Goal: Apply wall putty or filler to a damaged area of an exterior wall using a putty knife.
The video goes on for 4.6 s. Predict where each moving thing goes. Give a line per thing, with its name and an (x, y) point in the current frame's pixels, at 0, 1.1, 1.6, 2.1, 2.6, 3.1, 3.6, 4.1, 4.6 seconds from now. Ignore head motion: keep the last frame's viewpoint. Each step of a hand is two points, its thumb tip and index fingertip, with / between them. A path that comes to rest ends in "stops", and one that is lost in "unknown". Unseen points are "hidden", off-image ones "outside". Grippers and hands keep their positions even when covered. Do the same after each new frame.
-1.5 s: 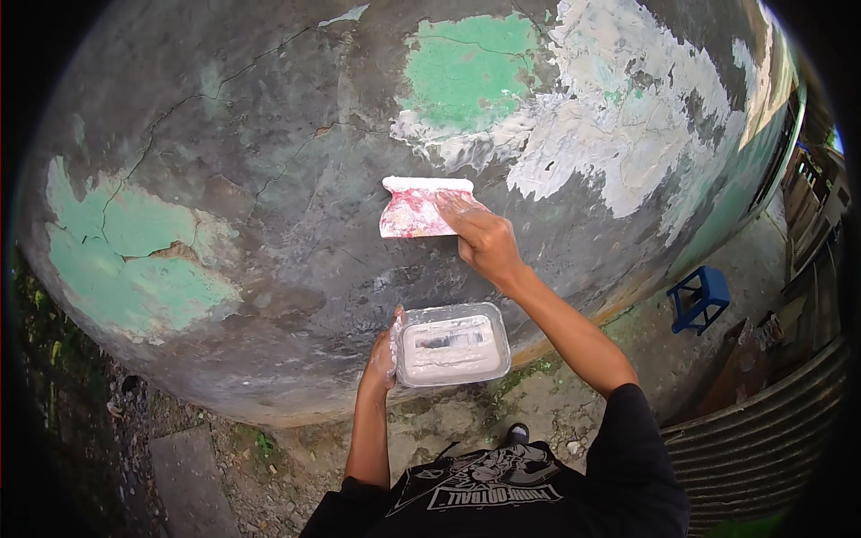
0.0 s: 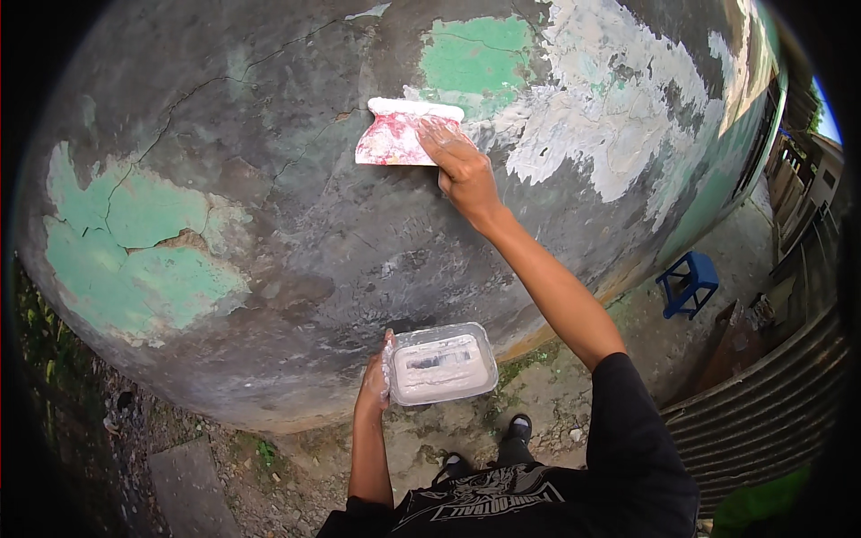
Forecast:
pink putty scraper: (410, 133) (417, 378) (416, 378) (421, 377) (423, 383) (411, 384) (412, 374) (424, 360) (429, 351)
clear plastic putty tub: (440, 364) (433, 373) (434, 374) (440, 378) (441, 380) (434, 382) (436, 388) (439, 375) (443, 378)
left hand: (388, 334)/(410, 345) (375, 351)/(406, 361) (376, 353)/(408, 364) (381, 355)/(413, 366) (382, 359)/(409, 367) (374, 361)/(401, 361) (376, 364)/(407, 369) (378, 370)/(401, 363) (382, 363)/(414, 362)
right hand: (449, 172)/(421, 144) (472, 376)/(426, 360) (468, 371)/(425, 360) (474, 373)/(431, 361) (472, 378)/(428, 364) (453, 380)/(414, 360) (460, 376)/(418, 353) (467, 369)/(437, 345) (468, 364)/(437, 336)

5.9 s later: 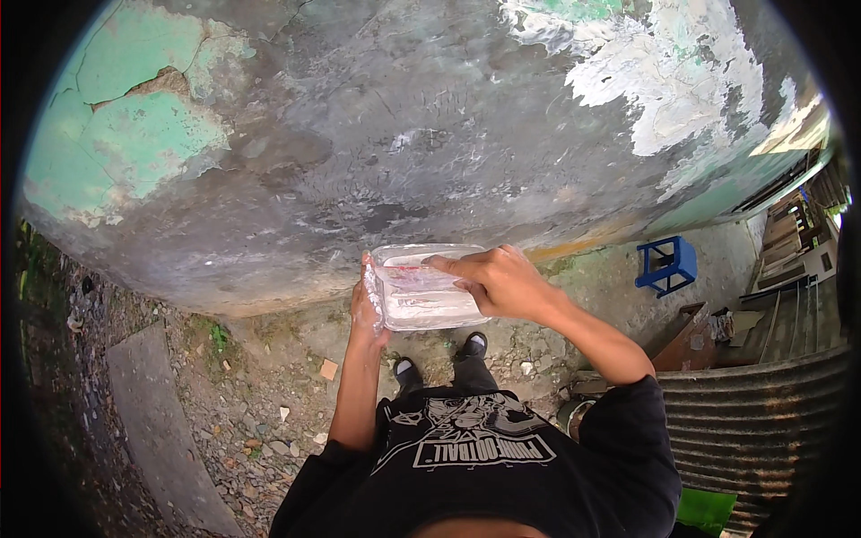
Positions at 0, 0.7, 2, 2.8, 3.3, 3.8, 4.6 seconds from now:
pink putty scraper: (422, 277) (430, 277) (414, 295) (429, 238) (519, 93) (503, 24) (487, 53)
clear plastic putty tub: (429, 286) (441, 304) (425, 279) (417, 255) (446, 188) (450, 200) (417, 239)
left hand: (365, 260)/(397, 261) (376, 270)/(407, 276) (358, 255)/(393, 257) (348, 230)/(380, 229) (368, 158)/(407, 162) (380, 171)/(416, 176) (354, 216)/(387, 216)
right hand: (473, 284)/(436, 258) (474, 287)/(442, 262) (469, 304)/(428, 281) (471, 258)/(446, 220) (543, 123)/(532, 84) (523, 63)/(512, 29) (501, 88)/(490, 57)

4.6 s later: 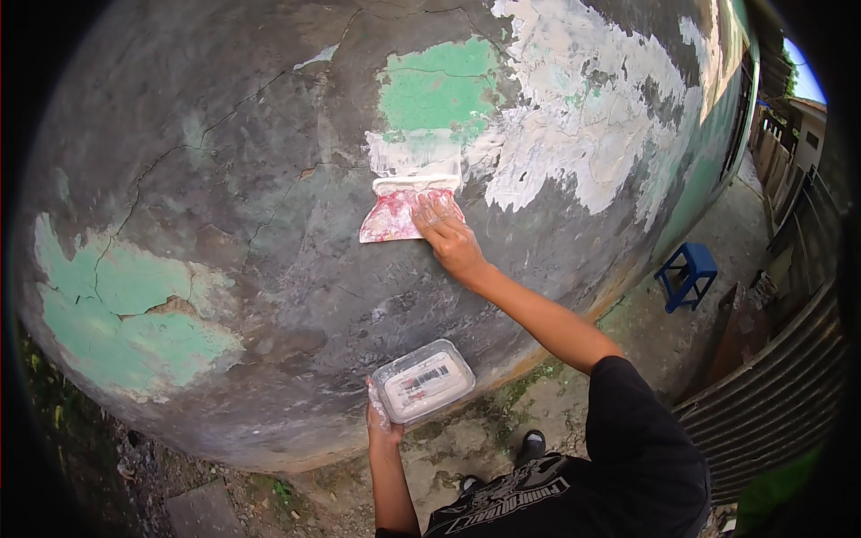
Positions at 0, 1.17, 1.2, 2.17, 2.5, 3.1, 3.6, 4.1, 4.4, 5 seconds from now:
pink putty scraper: (412, 210) (395, 186) (393, 193) (427, 395) (439, 386) (469, 383) (483, 376) (473, 375) (458, 357) (427, 158)
clear plastic putty tub: (424, 382) (413, 412) (414, 412) (446, 406) (454, 400) (473, 387) (488, 381) (484, 388) (467, 376) (417, 297)
left hand: (364, 379)/(393, 370) (356, 408)/(385, 399) (356, 407)/(385, 399) (388, 396)/(407, 390) (399, 389)/(415, 383) (409, 379)/(434, 377) (421, 379)/(445, 374) (416, 382)/(444, 379) (398, 366)/(424, 361) (344, 296)/(379, 289)
right hand: (437, 234)/(414, 214) (423, 221)/(405, 194) (422, 228)/(403, 202) (452, 395)/(430, 381) (465, 387)/(443, 373) (493, 377)/(469, 364) (515, 376)/(491, 361) (504, 375)/(484, 361) (486, 355)/(468, 335) (454, 173)/(451, 149)

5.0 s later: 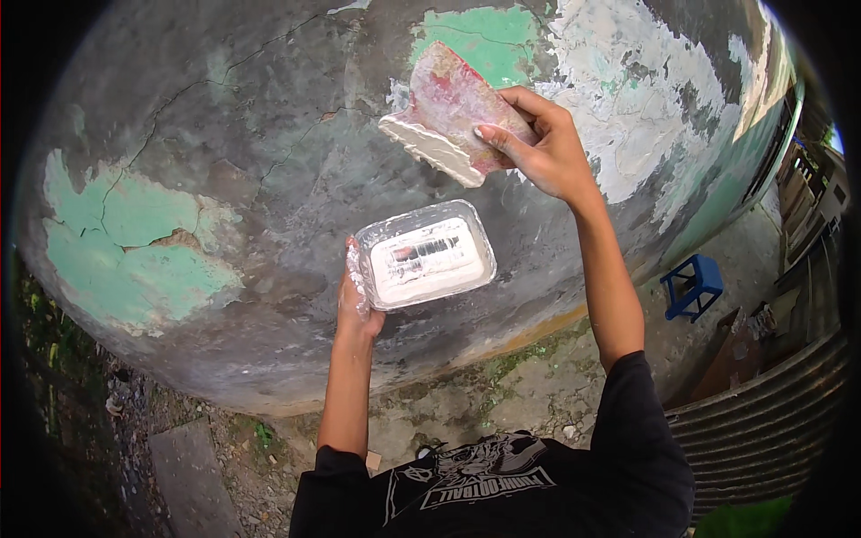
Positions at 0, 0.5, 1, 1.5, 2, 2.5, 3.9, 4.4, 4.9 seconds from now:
pink putty scraper: (455, 116) (408, 282) (470, 152) (421, 159) (425, 149) (418, 170) (464, 134) (444, 245) (410, 356)
clear plastic putty tub: (424, 254) (427, 296) (418, 304) (409, 318) (411, 322) (403, 327) (407, 338) (416, 343) (423, 348)
left hand: (350, 243)/(387, 241) (359, 281)/(387, 280) (351, 291)/(386, 288) (344, 305)/(377, 301) (350, 309)/(379, 306) (343, 314)/(372, 311) (347, 328)/(374, 323) (359, 326)/(386, 325) (360, 330)/(390, 330)
right hand: (479, 135)/(479, 111) (438, 286)/(427, 270) (483, 183)/(482, 163) (438, 188)/(425, 158) (449, 179)/(428, 150) (454, 199)/(430, 170) (489, 165)/(467, 133) (474, 252)/(459, 230) (454, 356)/(420, 340)

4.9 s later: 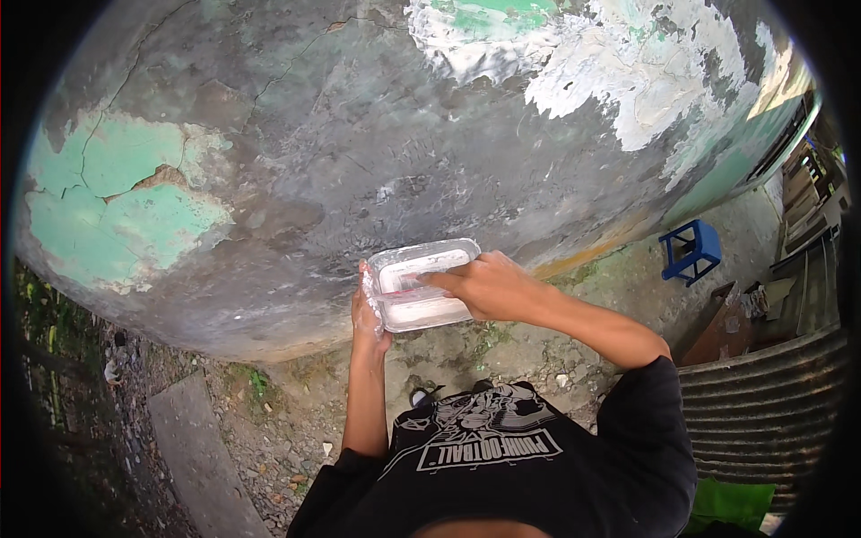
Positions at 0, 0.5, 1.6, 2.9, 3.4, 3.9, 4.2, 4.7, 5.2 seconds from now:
pink putty scraper: (416, 293) (406, 280) (473, 154) (506, 26) (497, 21) (498, 14) outside (504, 25) (493, 20)
clear plastic putty tub: (428, 285) (427, 286) (429, 218) (494, 212) (469, 229) (462, 240) (458, 243) (455, 247) (448, 248)
left hand: (361, 265)/(392, 265) (360, 267)/(391, 270) (356, 184)/(394, 190) (426, 197)/(454, 196) (402, 211)/(432, 212) (402, 216)/(430, 220) (396, 217)/(427, 223) (395, 221)/(424, 228) (392, 225)/(419, 230)
right hand: (463, 293)/(428, 275) (451, 286)/(420, 267) (490, 173)/(477, 144) (538, 65)/(530, 27) (510, 59)/(507, 24) (501, 55)/(506, 24) (560, 43)/(565, 11) (522, 67)/(523, 35) (512, 63)/(513, 30)

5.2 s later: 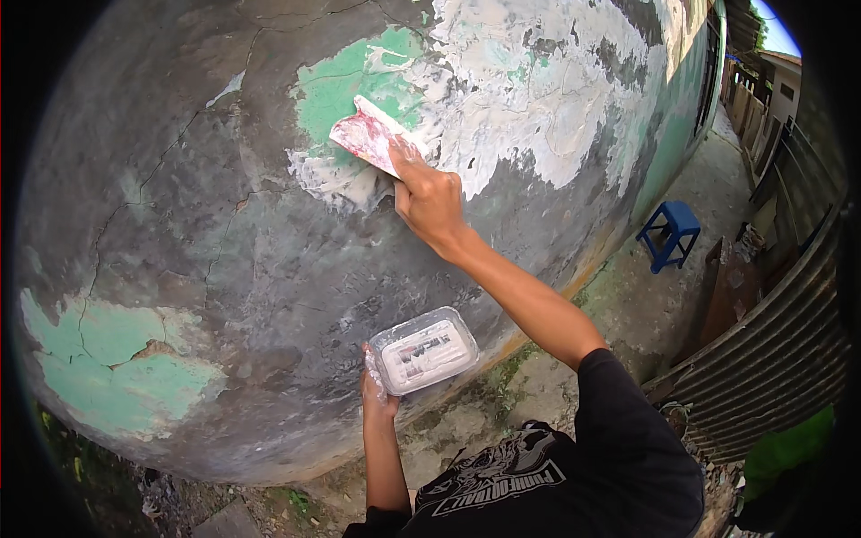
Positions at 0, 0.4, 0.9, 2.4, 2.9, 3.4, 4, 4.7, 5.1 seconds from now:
pink putty scraper: (377, 139) (392, 106) (441, 116) (467, 81) (477, 69) (466, 69) (443, 72) (520, 295) (536, 332)
clear plastic putty tub: (422, 351) (429, 357) (437, 359) (489, 332) (487, 331) (494, 329) (499, 319) (525, 318) (522, 323)
left hand: (365, 347)/(391, 342) (366, 351)/(396, 346) (375, 355)/(402, 349) (441, 357)/(455, 343) (440, 353)/(457, 341) (445, 350)/(462, 339) (450, 337)/(466, 326) (467, 335)/(489, 325) (468, 344)/(489, 332)
right hand: (410, 172)/(397, 141) (411, 149)/(403, 116) (460, 126)/(437, 121) (477, 91)/(450, 91) (485, 82)/(457, 80) (477, 80)/(450, 80) (457, 82)/(429, 82) (551, 282)/(521, 287) (563, 308)/(539, 320)

